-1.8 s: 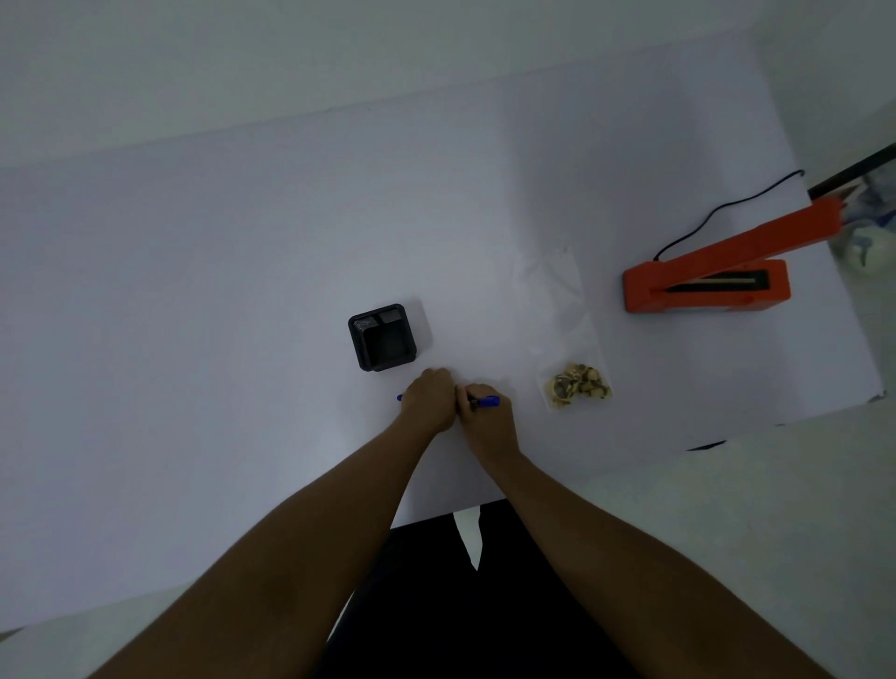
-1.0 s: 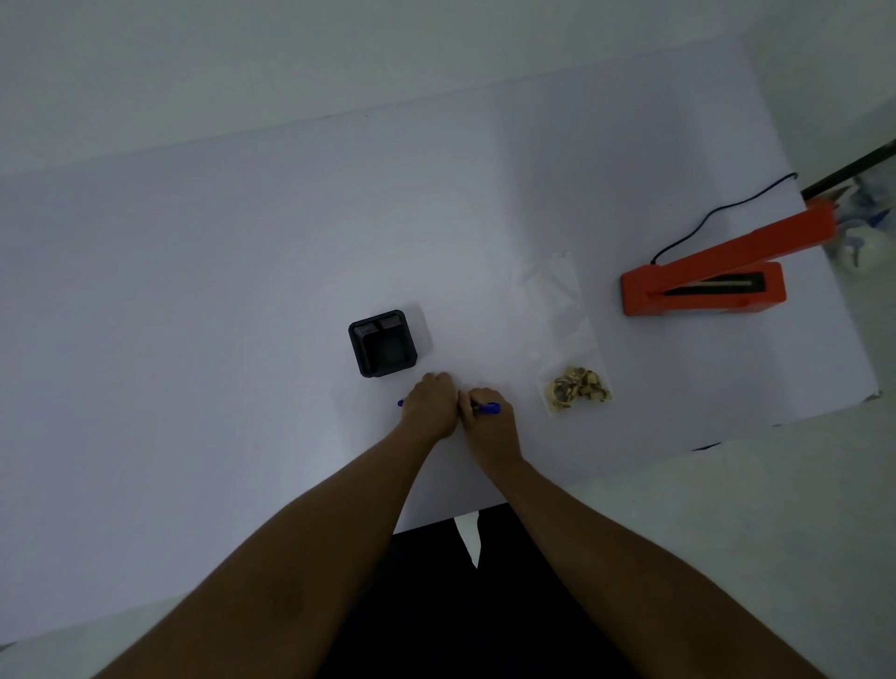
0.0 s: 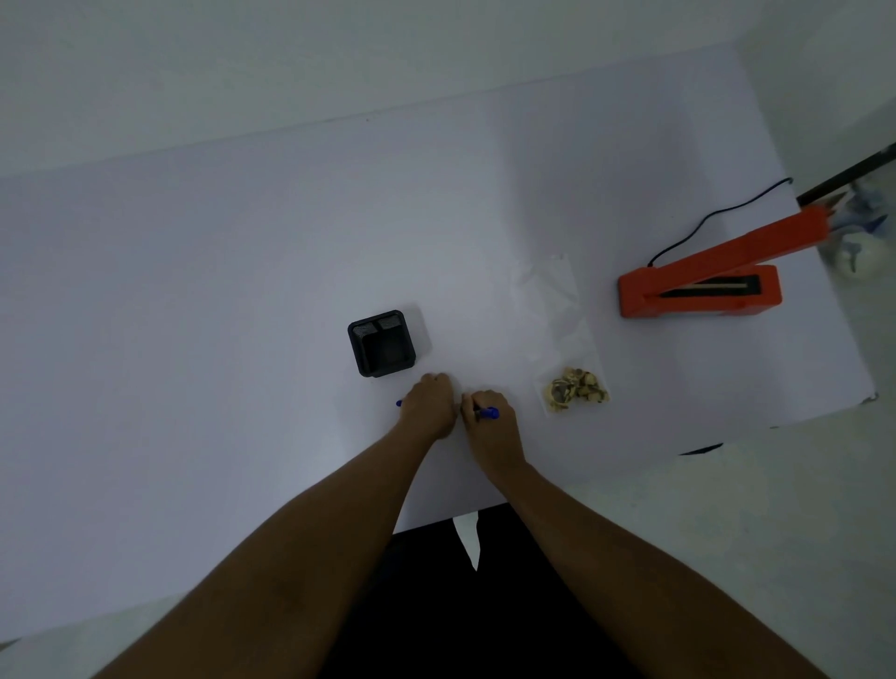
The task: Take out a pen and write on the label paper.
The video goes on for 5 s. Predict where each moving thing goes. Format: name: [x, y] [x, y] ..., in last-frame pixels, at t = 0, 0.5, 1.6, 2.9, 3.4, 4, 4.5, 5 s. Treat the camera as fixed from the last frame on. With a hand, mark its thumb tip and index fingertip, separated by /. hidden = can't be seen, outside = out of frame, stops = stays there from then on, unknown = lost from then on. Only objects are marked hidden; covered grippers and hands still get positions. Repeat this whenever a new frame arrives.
blue marker pen: [484, 413] [484, 413] [483, 412] [488, 410] [493, 407] [496, 413] [499, 394] [493, 341]
blue pen cap: [399, 403] [399, 403] [399, 403] [399, 403] [399, 403] [405, 398] [412, 394] [378, 342]
left hand: [449, 409]/[443, 387] [447, 409]/[442, 386] [446, 405]/[442, 386] [450, 407]/[443, 384] [450, 410]/[443, 387] [432, 409]/[417, 389] [393, 391]/[404, 387] [345, 343]/[372, 334]
right hand: [472, 399]/[469, 416] [471, 399]/[469, 420] [471, 399]/[470, 419] [471, 397]/[472, 417] [473, 396]/[474, 420] [467, 393]/[462, 410] [485, 366]/[451, 385] [467, 296]/[415, 333]

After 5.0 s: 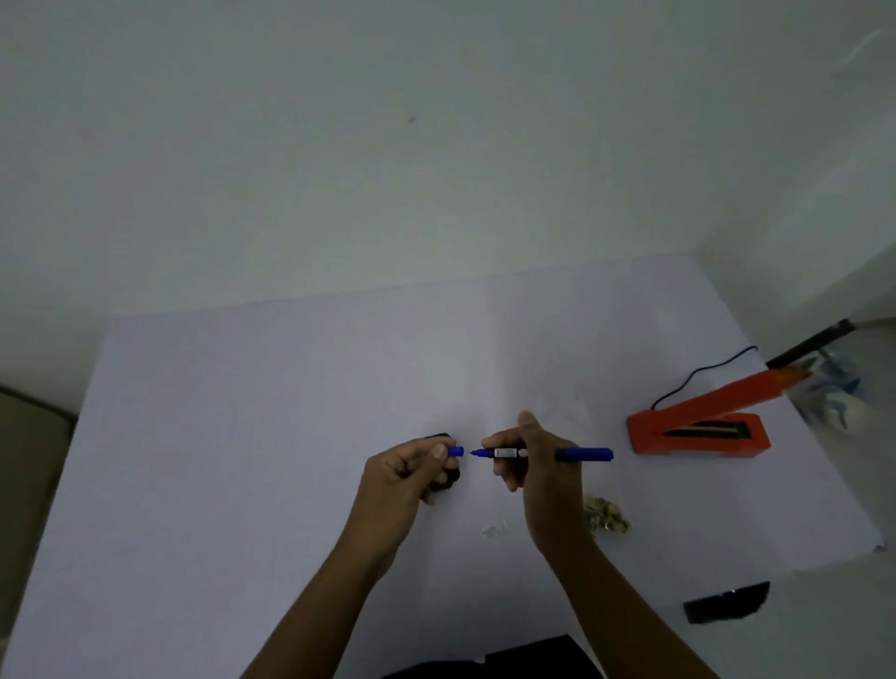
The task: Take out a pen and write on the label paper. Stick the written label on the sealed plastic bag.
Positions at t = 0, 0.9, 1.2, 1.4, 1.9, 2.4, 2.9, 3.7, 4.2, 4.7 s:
blue marker pen: [543, 454] [503, 437] [458, 452] [452, 447] [427, 406] [409, 376] stops
black mesh pen holder: [444, 466] [444, 466] [429, 458] [429, 461] [409, 413] [402, 384] stops
small white label: [494, 529] [494, 529] [494, 529] [494, 529] [494, 529] [494, 529] [494, 529] [494, 529] [507, 538] [512, 542]
left hand: [437, 448]/[456, 443] [435, 433]/[448, 446] [439, 486]/[406, 436] [436, 489]/[409, 434] [412, 435]/[396, 392] [401, 407]/[385, 364] [471, 475]/[463, 459] [492, 535]/[487, 519] [499, 536]/[484, 519] [505, 538]/[506, 550]
right hand: [529, 418]/[489, 444] [470, 413]/[464, 437] [440, 440]/[449, 455] [435, 445]/[442, 454] [419, 402]/[425, 400] [420, 382]/[425, 361] [496, 471]/[490, 468] [508, 536]/[503, 524] [526, 519]/[520, 518] [525, 534]/[520, 531]

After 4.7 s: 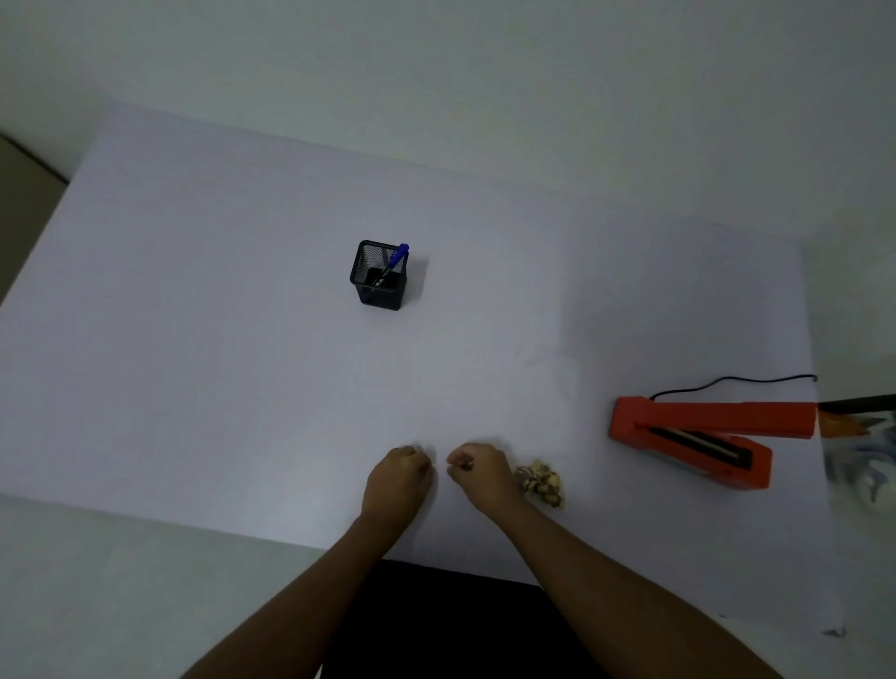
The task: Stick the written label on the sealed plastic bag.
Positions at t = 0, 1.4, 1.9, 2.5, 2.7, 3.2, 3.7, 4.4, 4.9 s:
small white label: [434, 470] [416, 426] [478, 428] [530, 416] [532, 416] [541, 415] [533, 411] [548, 411] [542, 410]
left hand: [428, 464]/[425, 475] [415, 429]/[417, 424] [474, 422]/[470, 419] [519, 414]/[515, 398] [521, 412]/[513, 399] [538, 405]/[512, 392] [538, 406]/[511, 392] [561, 402]/[513, 390] [542, 404]/[508, 394]
right hand: [452, 468]/[449, 464] [445, 434]/[445, 464] [484, 429]/[477, 439] [545, 420]/[541, 423] [546, 420]/[543, 420] [551, 414]/[548, 416] [537, 404]/[574, 410] [557, 411]/[572, 417] [552, 404]/[572, 412]

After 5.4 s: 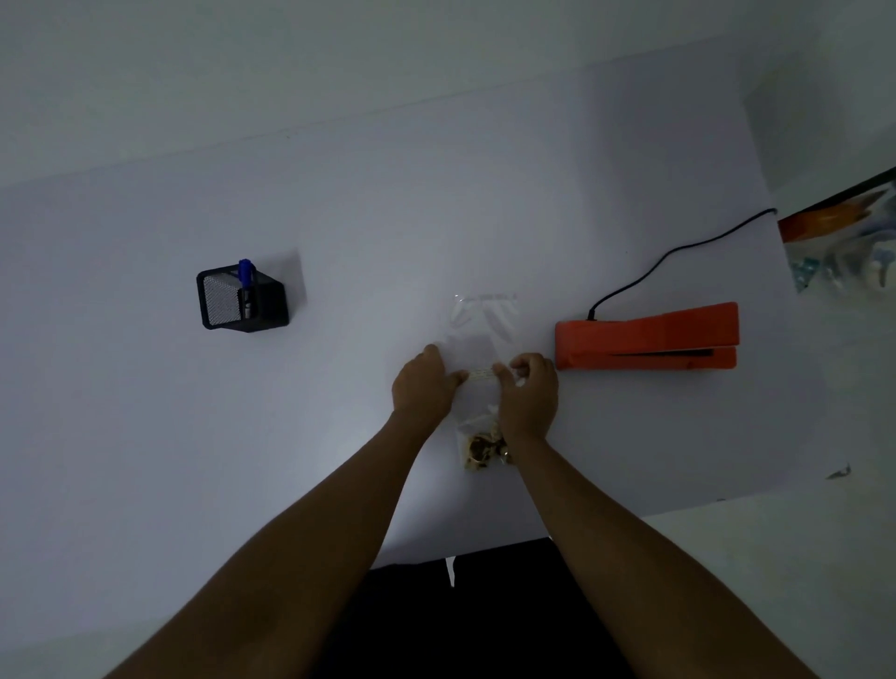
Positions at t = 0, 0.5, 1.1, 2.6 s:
small white label: [480, 374] [488, 374] [440, 305] [466, 242]
clear plastic bag of nuts: [482, 392] [489, 395] [442, 324] [469, 259]
orange heat sealer: [647, 342] [647, 342] [647, 342] [656, 324]
left hand: [469, 367]/[436, 362] [451, 369]/[431, 379] [422, 384]/[411, 367] [625, 326]/[589, 333]
right hand: [495, 366]/[510, 368] [522, 364]/[523, 372] [467, 354]/[474, 345] [708, 371]/[727, 321]

